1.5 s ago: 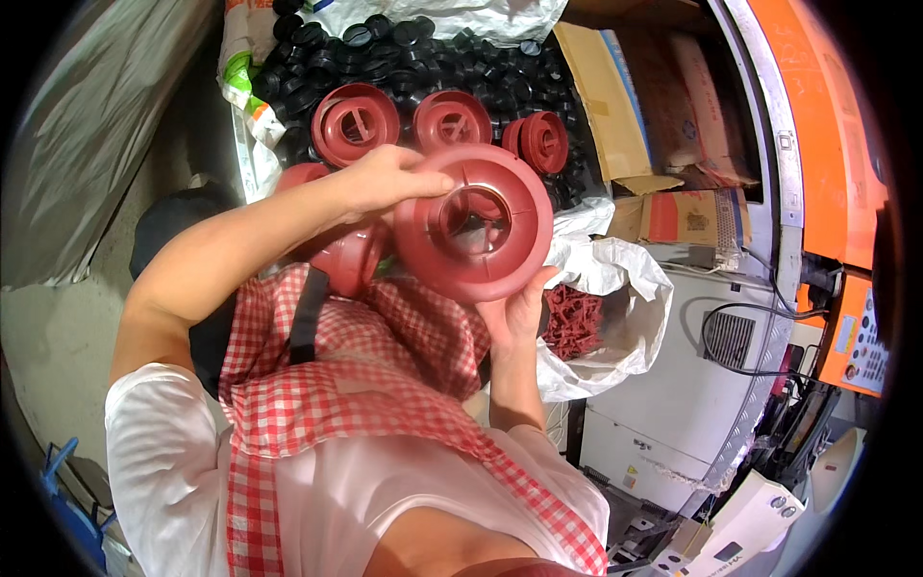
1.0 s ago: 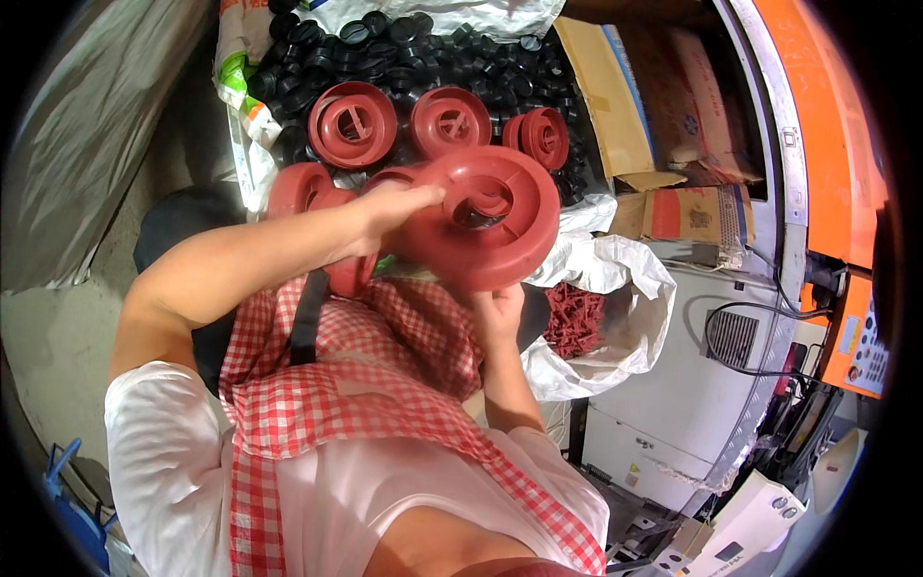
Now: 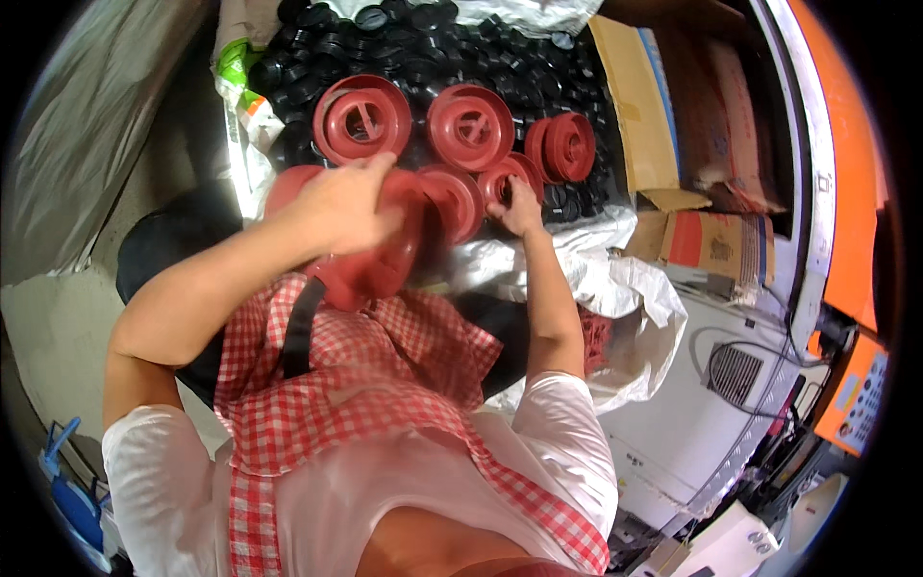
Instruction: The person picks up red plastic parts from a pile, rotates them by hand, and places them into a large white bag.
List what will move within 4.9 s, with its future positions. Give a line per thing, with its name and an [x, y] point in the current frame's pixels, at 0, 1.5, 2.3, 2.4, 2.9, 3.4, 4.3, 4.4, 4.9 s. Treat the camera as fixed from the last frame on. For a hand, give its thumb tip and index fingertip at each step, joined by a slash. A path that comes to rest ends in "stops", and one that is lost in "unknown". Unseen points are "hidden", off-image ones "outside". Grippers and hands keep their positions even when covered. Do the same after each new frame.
red plastic ring lid: [378, 238] [369, 263] stops
red plastic ring lid: [511, 182] [408, 248] [398, 247] stops
red plastic ring lid: [470, 127] [470, 127] [480, 116] [481, 121] [489, 231] [500, 234] [335, 103] [282, 129] [271, 104]
left hand: [396, 225]/[383, 171] [415, 214]/[397, 161] [424, 188]/[413, 148] [423, 131]/[407, 110] [463, 175]/[467, 165] [464, 192]/[473, 194] [301, 66]/[312, 20] [264, 86]/[262, 40] [271, 90]/[230, 74]
right hand: [491, 204]/[513, 174] [578, 335]/[578, 334] [486, 102]/[493, 103] [544, 127]/[519, 102] [575, 262]/[537, 204] [491, 273]/[514, 246] [580, 317]/[562, 315] [597, 326]/[607, 318] [472, 143]/[487, 124]

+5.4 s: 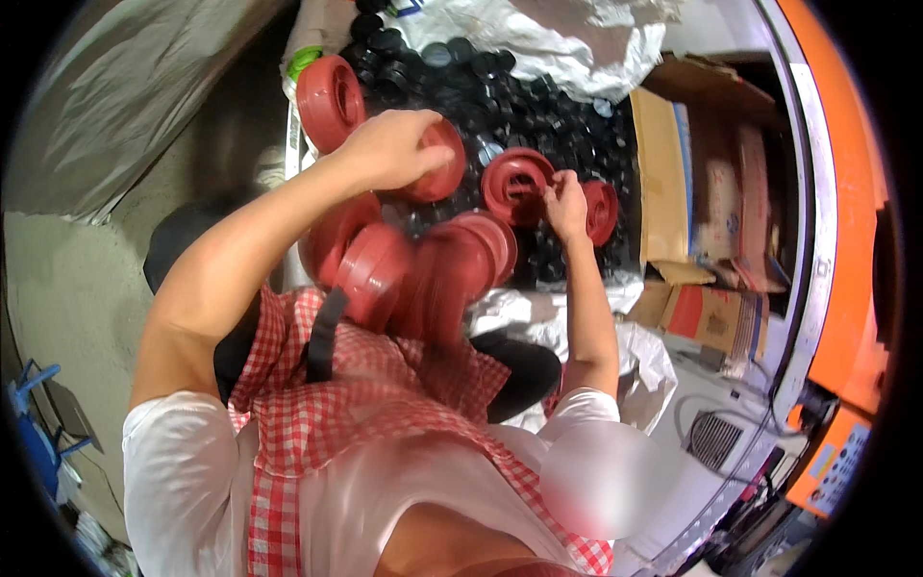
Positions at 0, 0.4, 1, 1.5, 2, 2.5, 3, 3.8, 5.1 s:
red plastic ring lid: [519, 185] [518, 177] [544, 243] [533, 257] [462, 306] [485, 279] [476, 276] stops
red plastic ring lid: [600, 212] [600, 212] [600, 212] [600, 212] [600, 212] [594, 215] [595, 233] [541, 270] [513, 273]
red plastic ring lid: [570, 213] [570, 213] [570, 213] [570, 213] [570, 213] [570, 213] hidden hidden [585, 226]
left hand: [444, 153]/[433, 120] [457, 198]/[458, 164] [520, 203]/[530, 189] [513, 218]/[521, 203] [488, 277]/[472, 222] [473, 279]/[467, 230] [520, 201]/[532, 157] [529, 193]/[525, 188] [486, 229]/[489, 222]
right hand: [547, 187]/[556, 179] [516, 195]/[510, 171] [582, 223]/[560, 201] [587, 297]/[558, 260] [595, 397]/[627, 402] [573, 222]/[586, 218] [642, 265]/[630, 246] [615, 320]/[583, 268] [565, 223]/[594, 215]

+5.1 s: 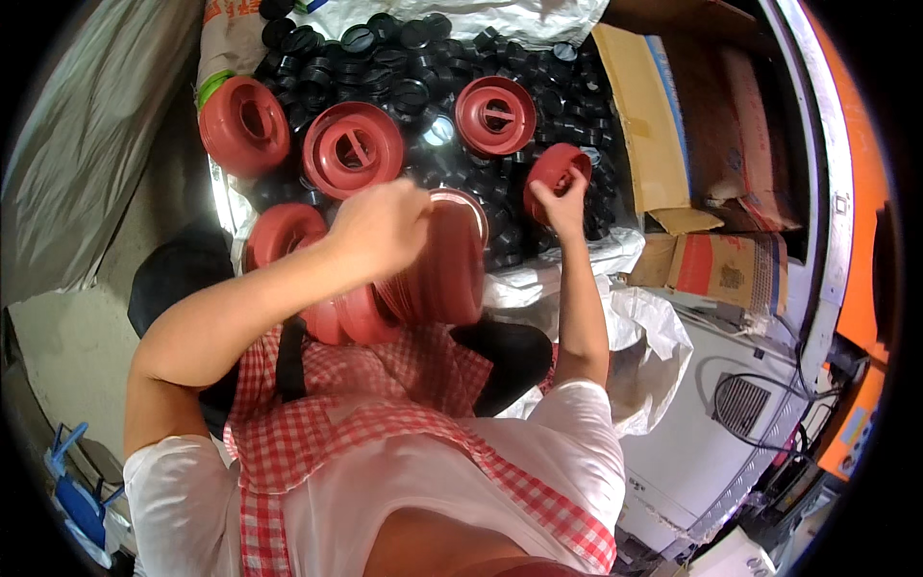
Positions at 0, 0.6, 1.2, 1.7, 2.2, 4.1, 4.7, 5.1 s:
red plastic ring lid: [557, 183] [494, 269] [216, 63] [223, 70] [226, 112] [306, 219] [315, 208] [308, 155]
red plastic lid with crossbar: [352, 149] [352, 149] [352, 149] [346, 157] [413, 85] stops
left hand: [418, 218]/[422, 209] [459, 206]/[471, 176] [162, 67]/[216, 23] [171, 87]/[211, 57] [174, 127]/[210, 109] [322, 330]/[293, 235] [279, 217]/[322, 172] [286, 238]/[290, 159]
right hand: [535, 184]/[569, 168] [592, 342]/[583, 289] [601, 308]/[612, 297] [381, 154]/[387, 153] [519, 156]/[520, 153] [341, 224]/[345, 183] [357, 255]/[309, 247] [304, 191]/[325, 134]

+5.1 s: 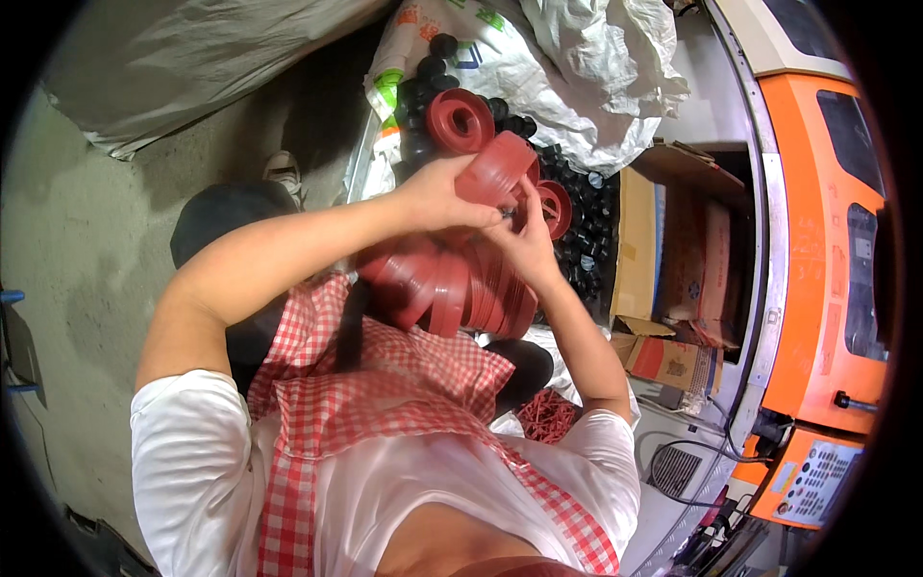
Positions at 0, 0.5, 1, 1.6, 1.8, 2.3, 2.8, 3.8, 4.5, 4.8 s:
red plastic ring lid: [460, 121] [460, 121] [460, 121] [460, 121] [491, 127] [464, 106] [445, 110] [559, 187] [532, 218] [534, 207]
red plastic ring lid: [490, 180] [481, 186] [539, 229] [446, 182] stops
black plastic cap: hidden [504, 204] [537, 227] [485, 191] [485, 191] [485, 191] [485, 191] hidden hidden hidden
black plastic cap: hidden hidden hidden hidden hidden hidden hidden [536, 241] [516, 248] [531, 225]
left hand: [498, 220]/[506, 179] [502, 209]/[504, 176] [483, 254]/[531, 251] [434, 152]/[446, 136] [432, 144]/[452, 132] [424, 129]/[446, 117] [398, 139]/[438, 115] [535, 235]/[527, 163] [542, 232]/[545, 215] [529, 242]/[538, 209]
right hand: [501, 201]/[503, 175] [485, 221]/[503, 172] [578, 224]/[543, 228] [520, 287]/[533, 281] [511, 289]/[526, 283] [515, 288]/[528, 285] [523, 288]/[527, 295] [561, 244]/[559, 230] [521, 253]/[529, 223] [513, 248]/[527, 211]

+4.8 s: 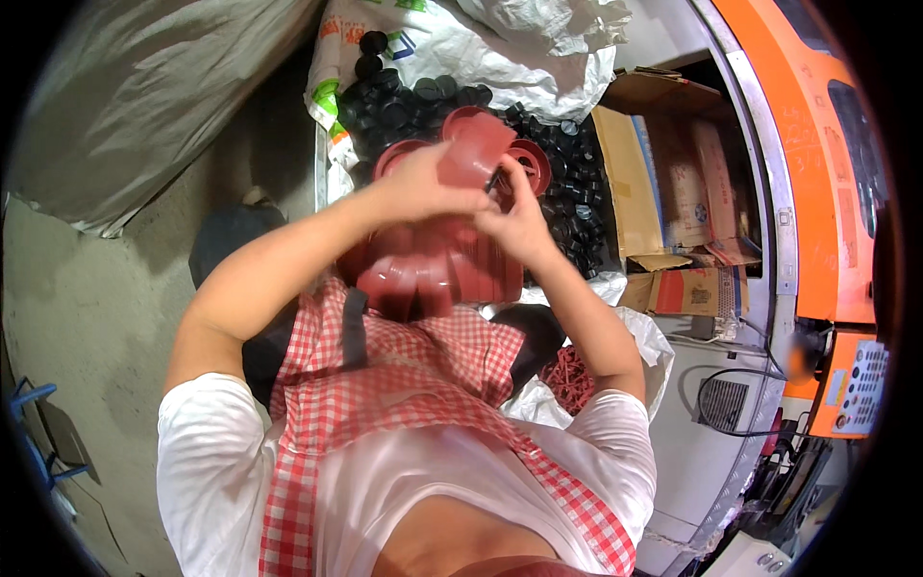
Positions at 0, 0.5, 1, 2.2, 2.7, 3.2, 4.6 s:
red plastic ring lid: [470, 162] [472, 152] [469, 154] [413, 165] stops
red plastic ring lid: hidden hidden hidden [359, 232] [341, 236] [482, 179] [463, 155]
black plastic cap: [498, 185] hidden hidden [425, 176] [425, 176] hidden hidden
black plastic cap: hidden hidden hidden hidden [542, 264] [496, 174] hidden
left hand: [481, 198]/[486, 164] [487, 195]/[490, 141] [483, 192]/[469, 123] [348, 243]/[379, 225] [321, 262]/[338, 246] [473, 193]/[470, 161] [476, 193]/[475, 157]
right hand: [475, 210]/[475, 169] [485, 178]/[487, 160] [490, 183]/[487, 152] [519, 270]/[527, 274] [545, 254]/[546, 254] [484, 200]/[495, 200] [477, 174]/[475, 165]

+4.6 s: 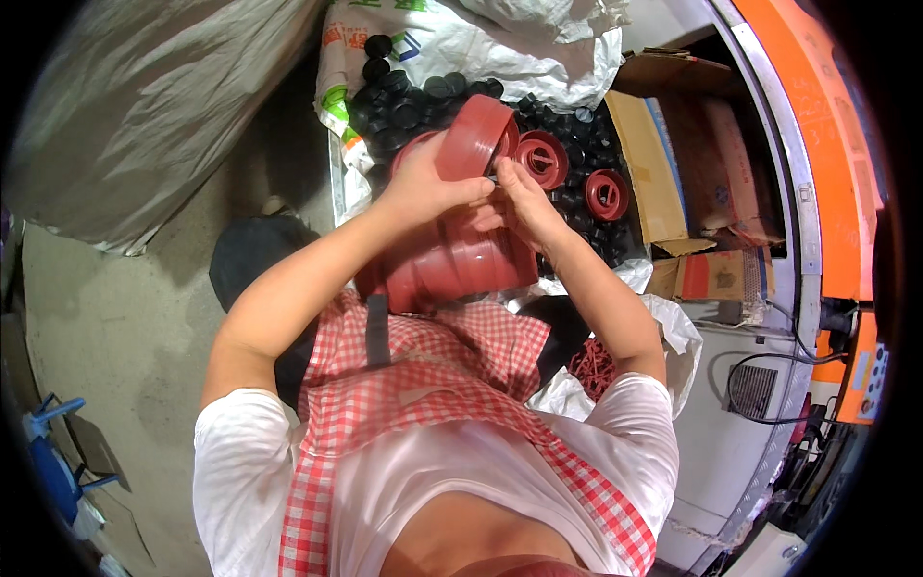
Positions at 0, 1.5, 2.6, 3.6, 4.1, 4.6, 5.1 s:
red plastic ring lid: [521, 257] [520, 244] [494, 159] [494, 156] [496, 148] [486, 148] [477, 158]
red plastic ring lid: [473, 150] [431, 158] [431, 158] [431, 158] [431, 158] [431, 158] hidden
black plastic cap: hidden hidden [520, 194] [522, 174] [507, 168] [495, 163] [484, 158]
left hand: [489, 188]/[486, 151] [494, 285]/[537, 246] [512, 204]/[507, 151] [507, 190]/[507, 148] [510, 190]/[505, 146] [499, 185]/[491, 135] [454, 176]/[441, 145]
right hand: [490, 168]/[488, 159] [533, 243]/[540, 241] [507, 190]/[526, 154] [501, 196]/[514, 144] [514, 165]/[520, 140] [516, 178]/[544, 143] [551, 252]/[563, 244]

